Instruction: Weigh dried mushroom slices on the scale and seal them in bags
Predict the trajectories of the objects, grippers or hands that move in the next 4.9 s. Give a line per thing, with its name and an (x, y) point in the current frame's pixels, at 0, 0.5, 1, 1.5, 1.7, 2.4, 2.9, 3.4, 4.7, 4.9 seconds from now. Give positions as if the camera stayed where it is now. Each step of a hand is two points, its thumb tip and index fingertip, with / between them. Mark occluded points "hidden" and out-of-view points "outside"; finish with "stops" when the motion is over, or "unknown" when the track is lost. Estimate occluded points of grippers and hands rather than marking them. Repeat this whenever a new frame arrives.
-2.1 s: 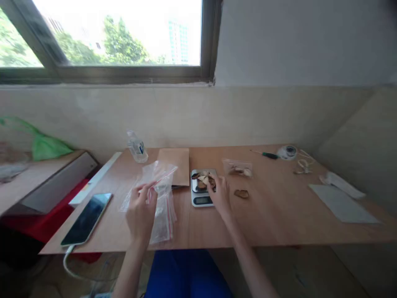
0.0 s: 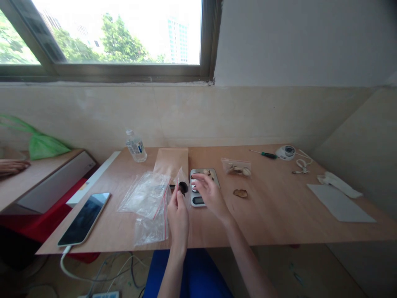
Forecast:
clear zip bag: (182, 183) (182, 186) (185, 189) (186, 188) (185, 188) (189, 188) (189, 191) (188, 195) (182, 191) (180, 193)
dark round mushroom slice: (183, 188) (182, 194) (184, 198) hidden hidden hidden hidden hidden hidden hidden
bunch of dried mushroom slices: (202, 181) (202, 182) (207, 181) (206, 180) (206, 180) (199, 175) (191, 193) (188, 198) (184, 197) (182, 200)
small dark mushroom slice: (194, 175) (194, 175) (194, 175) (194, 175) (194, 175) (194, 175) (194, 175) hidden (181, 187) (182, 191)
left hand: (180, 191)/(180, 183) (180, 193)/(179, 182) (181, 193)/(182, 184) (181, 192)/(182, 183) (181, 193)/(182, 184) (184, 193)/(185, 184) (183, 194)/(184, 185) (182, 193)/(185, 186) (172, 193)/(177, 184) (167, 194)/(174, 184)
right hand: (196, 181)/(191, 176) (196, 186)/(201, 172) (203, 183)/(204, 178) (207, 182)/(205, 179) (209, 182)/(205, 181) (204, 177)/(199, 175) (194, 191)/(189, 188) (192, 181)/(186, 171) (189, 188)/(181, 190) (197, 181)/(188, 180)

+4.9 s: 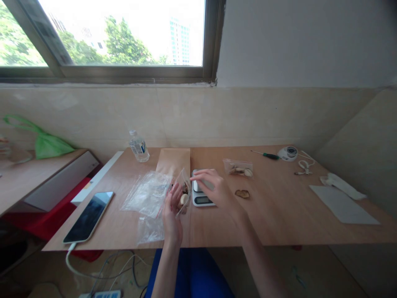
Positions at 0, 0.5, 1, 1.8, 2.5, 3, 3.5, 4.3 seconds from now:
clear zip bag: (183, 193) (186, 193) (194, 189) (187, 195) (202, 202) (205, 206) (208, 208) (208, 208)
bunch of dried mushroom slices: (184, 199) (188, 201) (192, 199) (190, 200) (212, 206) (215, 206) (218, 206) (218, 206)
pale mushroom slice: hidden (211, 176) (205, 171) (185, 191) (196, 204) (199, 210) (202, 212) (203, 212)
left hand: (170, 193)/(177, 184) (176, 191)/(183, 183) (186, 190)/(189, 181) unknown
right hand: (199, 181)/(191, 180) (213, 177)/(210, 173) (208, 173)/(208, 170) (193, 208)/(194, 184) (221, 195)/(211, 194) (222, 196)/(219, 197) (227, 196)/(222, 195) (227, 196)/(225, 196)

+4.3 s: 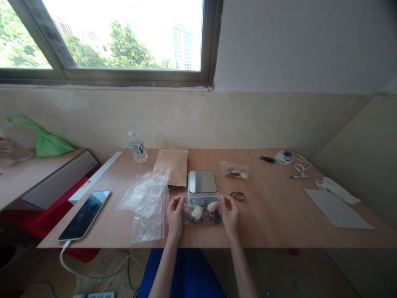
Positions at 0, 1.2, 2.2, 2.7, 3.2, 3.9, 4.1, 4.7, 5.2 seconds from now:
left hand: (183, 199)/(184, 199) (185, 199)/(186, 198) (187, 200)/(186, 198) (187, 200)/(188, 200) (191, 201)/(192, 200) (189, 202)/(189, 201) (189, 202)/(190, 201) (192, 203)/(193, 201) (192, 203)/(193, 201)

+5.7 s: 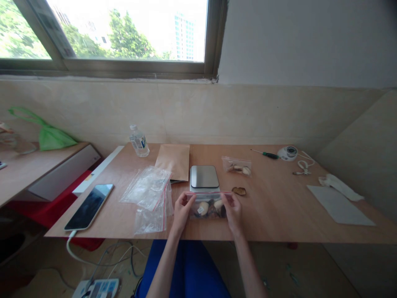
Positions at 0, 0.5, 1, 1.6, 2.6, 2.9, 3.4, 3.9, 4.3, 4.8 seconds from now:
pale mushroom slice: (203, 209) (202, 209) (202, 209) (201, 210) (200, 211) (200, 210) (200, 211) (198, 212) stops
right hand: (223, 195)/(222, 195) (220, 196)/(219, 195) (220, 196)/(219, 195) (217, 198)/(216, 197) (213, 200)/(211, 198) (213, 199)/(212, 199) (212, 199)/(211, 198) (208, 199)/(207, 200) stops

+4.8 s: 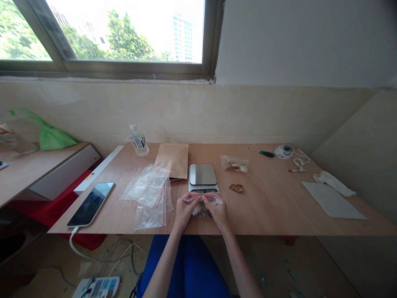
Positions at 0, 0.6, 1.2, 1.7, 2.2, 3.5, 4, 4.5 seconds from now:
clear zip bag: (201, 204) (201, 204) (230, 176) (241, 171) stops
brown-rimmed mushroom slice: (236, 188) (236, 188) (236, 188) (236, 188) (234, 188) (206, 173) stops
bunch of dried mushroom slices: hidden (210, 205) (239, 177) hidden hidden hidden hidden hidden
pale mushroom slice: (194, 208) (193, 208) (224, 178) (230, 176) (236, 172) stops
left hand: (200, 197)/(200, 197) (185, 191)/(193, 200) (175, 189)/(193, 194) (170, 188)/(168, 178) (158, 196)/(157, 185) (171, 163)/(177, 166) (172, 159)/(177, 160) (168, 162)/(169, 159)
right hand: (204, 196)/(204, 197) (217, 191)/(208, 196) (247, 162)/(240, 170) (240, 177)/(243, 170) (235, 192)/(233, 186) (199, 189)/(191, 184) (181, 172)/(177, 172) (182, 181)/(178, 181)

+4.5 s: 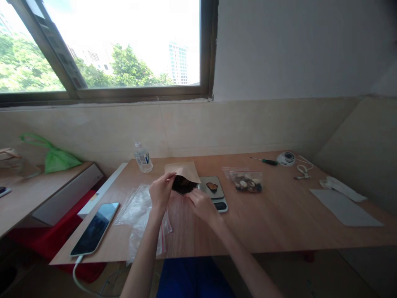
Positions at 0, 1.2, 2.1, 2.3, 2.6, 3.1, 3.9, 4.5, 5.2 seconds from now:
thin dried mushroom slice: hidden hidden hidden hidden hidden hidden hidden (185, 192) (212, 194)
left hand: (175, 177)/(175, 174) (182, 186)/(183, 183) (177, 182)/(178, 179) (177, 181)/(177, 178) (177, 181)/(177, 178) (179, 185)/(180, 181) stops
right hand: (189, 196)/(184, 197) (192, 190)/(185, 184) (206, 192)/(205, 189) (202, 195)/(203, 189) (208, 189)/(206, 185) (184, 194)/(179, 191) (185, 193)/(180, 189) (190, 199)/(181, 195) (215, 196)/(211, 193)

